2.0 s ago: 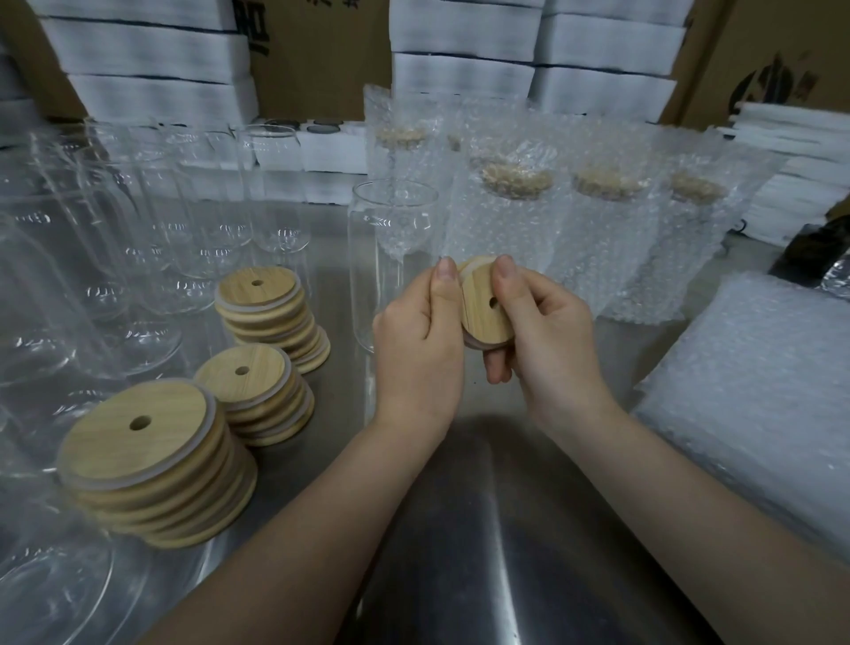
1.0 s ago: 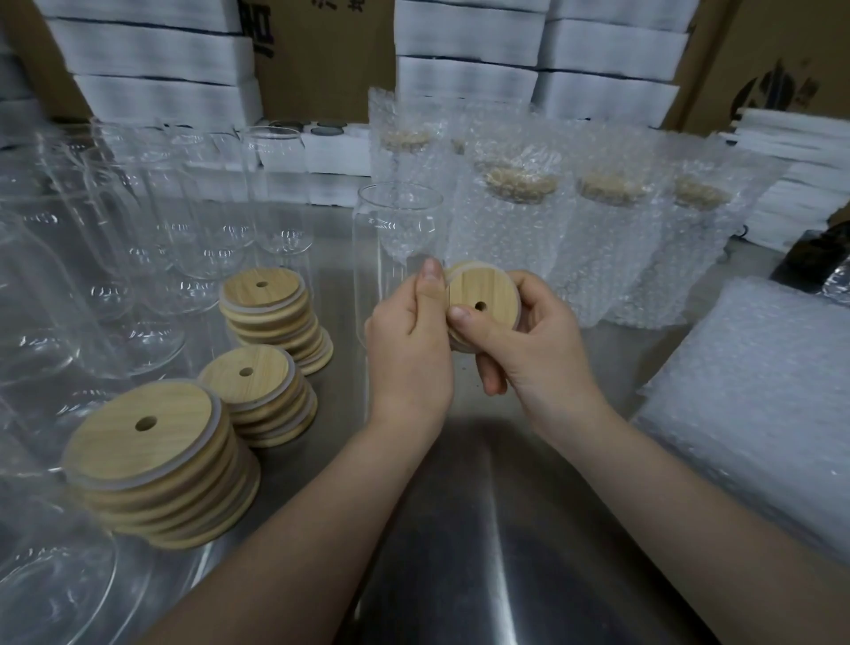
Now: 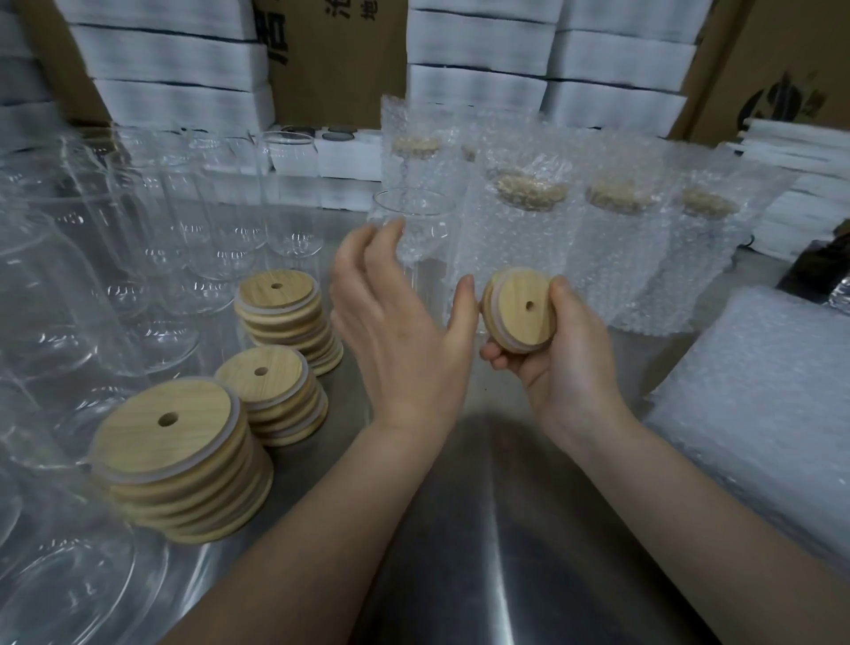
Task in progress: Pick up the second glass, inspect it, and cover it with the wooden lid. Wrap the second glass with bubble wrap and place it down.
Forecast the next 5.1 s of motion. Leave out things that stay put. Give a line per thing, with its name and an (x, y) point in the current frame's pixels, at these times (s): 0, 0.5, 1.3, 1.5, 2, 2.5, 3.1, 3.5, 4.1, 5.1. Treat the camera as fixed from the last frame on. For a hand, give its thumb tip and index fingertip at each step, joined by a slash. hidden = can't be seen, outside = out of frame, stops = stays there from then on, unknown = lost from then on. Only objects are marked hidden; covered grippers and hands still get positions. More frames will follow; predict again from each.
round wooden lid: (521, 310) (535, 290) (551, 261) (547, 263) (548, 266) (545, 267) (494, 220) (405, 200) (394, 198) (394, 196)
clear drinking glass: (414, 266) (413, 271) (474, 289) (471, 288) (475, 289) (476, 292) (451, 277) (399, 274) (392, 273) (391, 278)
bubble wrap pouch: (770, 403) (770, 403) (770, 403) (770, 403) (770, 403) (770, 403) (770, 403) (770, 403) (755, 377) (610, 347)
left hand: (461, 278)/(393, 227) (460, 308)/(366, 248) (460, 328)/(437, 247) (459, 331)/(435, 248) (457, 334)/(442, 245) (450, 337)/(445, 246) (477, 322)/(408, 239) (443, 301)/(348, 247) (436, 304)/(324, 237) (519, 331)/(503, 325)
right hand: (550, 277)/(502, 290) (559, 275)/(524, 269) (523, 268)/(546, 210) (519, 274)/(538, 213) (522, 278)/(538, 219) (522, 278)/(535, 231) (623, 259)/(590, 251) (692, 328)/(719, 318) (759, 276)/(734, 234) (590, 268)/(595, 240)

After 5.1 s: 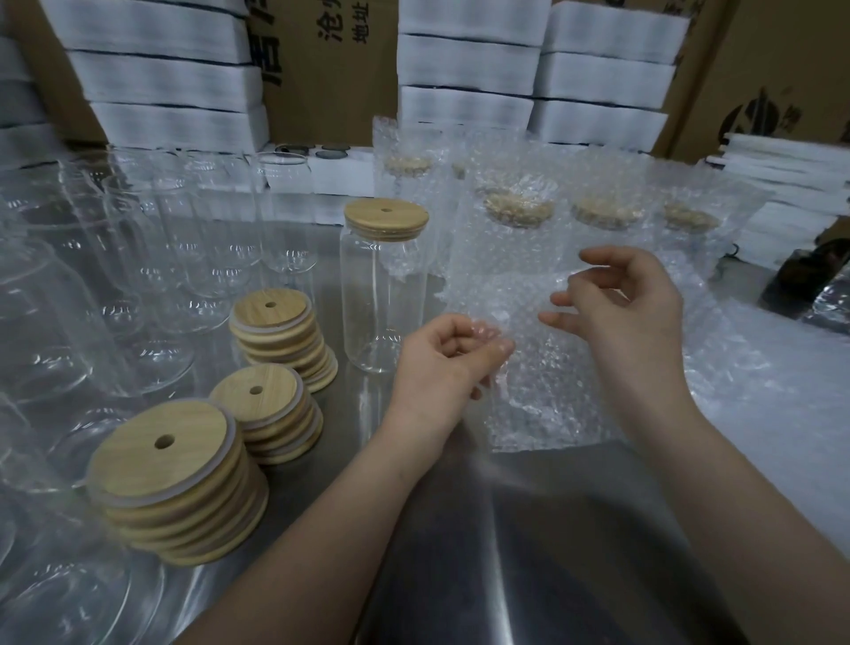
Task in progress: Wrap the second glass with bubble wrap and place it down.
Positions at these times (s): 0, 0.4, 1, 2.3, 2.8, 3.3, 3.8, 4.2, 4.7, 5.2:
round wooden lid: (385, 217) (385, 217) (385, 217) (398, 202) (567, 182) (604, 193) (630, 188) (620, 178) (610, 181) (625, 184)
clear drinking glass: (384, 297) (384, 297) (384, 297) (388, 284) (498, 277) (530, 278) (541, 256) (539, 261) (544, 264) (546, 270)
bubble wrap pouch: (591, 366) (571, 363) (546, 373) (544, 364) (543, 391) (554, 389) (547, 388) (536, 380) (492, 381) (493, 383)
left hand: (510, 345)/(494, 339) (492, 322)/(461, 339) (470, 336)/(458, 319) (436, 343)/(458, 362) (431, 318)/(454, 333) (449, 307)/(455, 326) (457, 340)/(434, 314) (454, 335)/(440, 298) (474, 278)/(456, 286) (514, 353)/(471, 253)
right hand: (577, 283)/(581, 256) (465, 337)/(472, 311) (508, 330)/(492, 314) (356, 267)/(408, 179) (539, 213)/(528, 198) (565, 211)/(590, 193) (564, 214)/(631, 189) (548, 224)/(633, 171) (540, 231)/(625, 172) (563, 219)/(637, 183)

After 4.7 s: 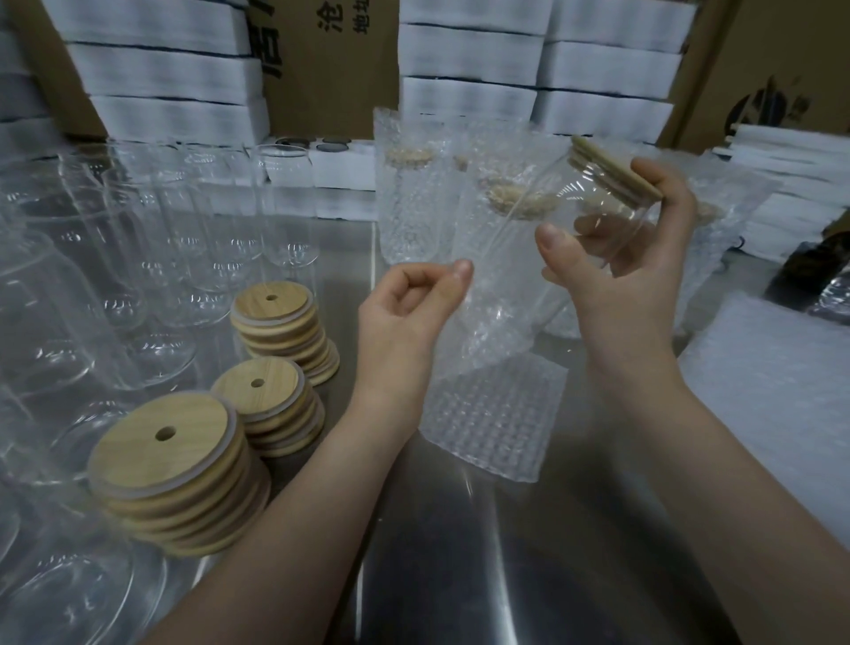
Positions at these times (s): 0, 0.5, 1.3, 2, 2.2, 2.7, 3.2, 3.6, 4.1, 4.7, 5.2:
round wooden lid: (615, 170) (630, 173) (542, 194) (582, 169) (558, 183) (520, 210) (494, 232) (482, 232) stops
clear drinking glass: (547, 255) (549, 262) (505, 278) (530, 255) (516, 267) (491, 292) (479, 316) (471, 320) stops
bubble wrap pouch: (494, 372) (493, 374) (482, 356) (493, 330) (486, 325) (483, 317) (475, 312) (473, 301) (471, 300) (467, 294) (466, 290)
left hand: (475, 269)/(457, 278) (516, 346)/(473, 245) (541, 342)/(433, 213) (516, 351)/(454, 271) (519, 343)/(461, 273) (515, 324)/(449, 267) (509, 316)/(446, 261) (486, 302)/(453, 258) (432, 242)/(436, 229) (470, 432)/(465, 314) (415, 399)/(425, 365)
right hand: (543, 221)/(630, 160) (566, 209)/(642, 172) (491, 261)/(556, 183) (514, 235)/(620, 149) (494, 251)/(579, 167) (473, 271)/(530, 197) (489, 259)/(498, 222) (599, 204)/(574, 172) (567, 252)/(575, 178) (528, 240)/(509, 225) (532, 239)/(523, 220)

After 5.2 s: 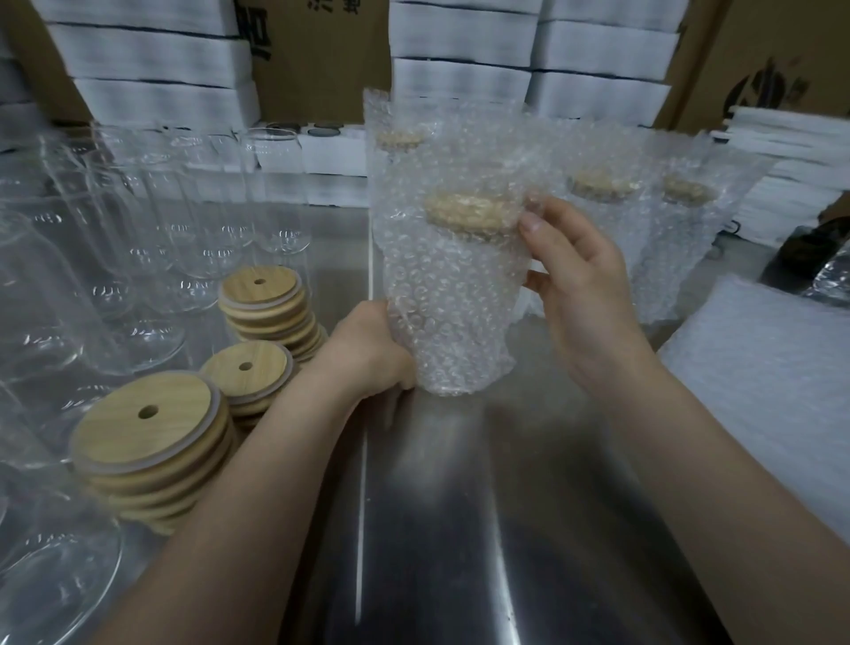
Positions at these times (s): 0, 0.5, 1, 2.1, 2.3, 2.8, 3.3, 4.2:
round wooden lid: (471, 215) (477, 220) (483, 222) (454, 215) (444, 207) (406, 194) (388, 145) (402, 144)
clear drinking glass: (457, 303) (461, 308) (462, 310) (454, 302) (442, 294) (403, 272) (391, 216) (406, 218)
bubble wrap pouch: (456, 273) (463, 272) (465, 277) (454, 289) (442, 280) (405, 261) (390, 209) (405, 207)
left hand: (406, 383)/(416, 349) (424, 211)/(426, 188) (434, 204)/(421, 180) (402, 229)/(409, 223) (407, 234)/(396, 223) (413, 253)/(349, 217) (415, 310)/(405, 255) (415, 318)/(436, 309)
right hand: (520, 219)/(511, 201) (539, 208)/(540, 198) (550, 224)/(554, 186) (511, 232)/(501, 216) (444, 221)/(459, 207) (356, 230)/(430, 195) (356, 173)/(413, 145) (382, 164)/(434, 139)

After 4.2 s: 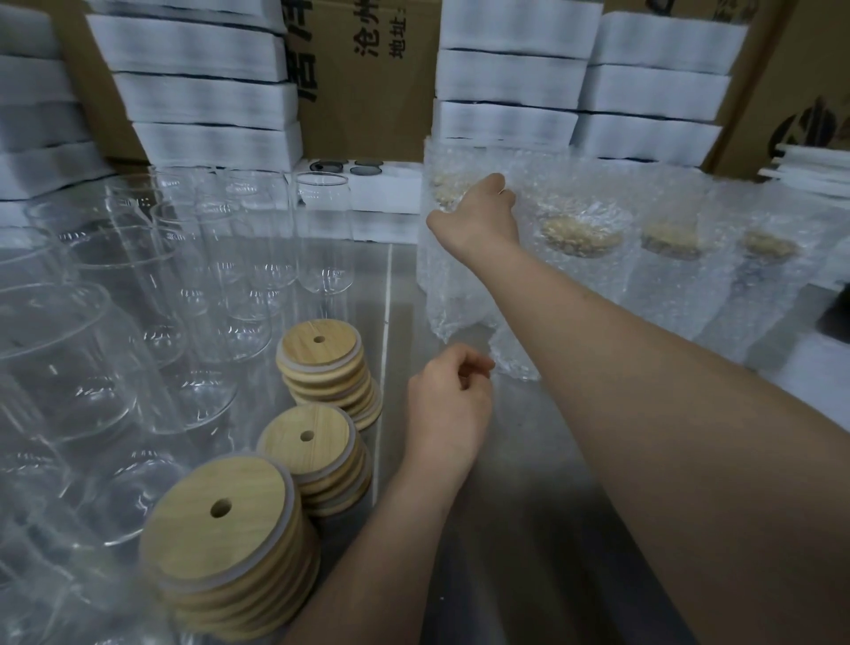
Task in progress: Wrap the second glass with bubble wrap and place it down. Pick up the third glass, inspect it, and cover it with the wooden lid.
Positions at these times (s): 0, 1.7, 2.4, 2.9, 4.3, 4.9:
round wooden lid: (456, 190) (472, 202) stops
clear drinking glass: (323, 234) (367, 226) (549, 376) (535, 370) (537, 365) (553, 375)
left hand: (472, 373)/(497, 367) (446, 370)/(467, 354) (529, 328)/(543, 334) (524, 348)/(518, 317) (499, 322)/(556, 332) (597, 345)/(531, 302)
right hand: (435, 210)/(488, 185) (365, 218)/(385, 202) (610, 306)/(589, 281) (551, 340)/(548, 292) (592, 318)/(511, 328) (584, 322)/(552, 304)

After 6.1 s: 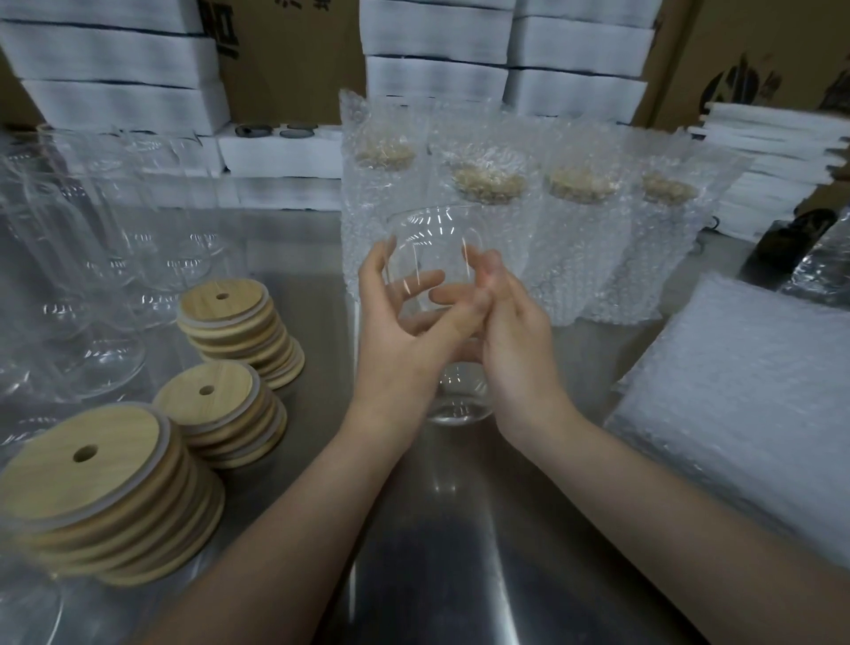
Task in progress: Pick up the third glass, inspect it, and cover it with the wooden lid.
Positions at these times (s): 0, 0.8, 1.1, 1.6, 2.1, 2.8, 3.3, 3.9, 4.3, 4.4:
clear drinking glass: (442, 315) (448, 308) (458, 310) (451, 312) (460, 314) (465, 291) (440, 287) (435, 271) (434, 270) (445, 275)
left hand: (481, 296)/(410, 234) (403, 253)/(402, 251) (469, 270)/(444, 258) (431, 263)/(427, 231) (393, 248)/(426, 230) (515, 349)/(435, 216) (486, 332)/(429, 225) (473, 312)/(379, 211) (471, 315)/(378, 226) (481, 323)/(396, 231)
right hand: (477, 248)/(441, 246) (497, 244)/(424, 264) (487, 243)/(460, 244) (503, 248)/(454, 253) (511, 250)/(478, 246) (519, 227)/(480, 214) (471, 210)/(475, 219) (449, 267)/(446, 201) (489, 234)/(460, 201) (499, 223)/(471, 209)

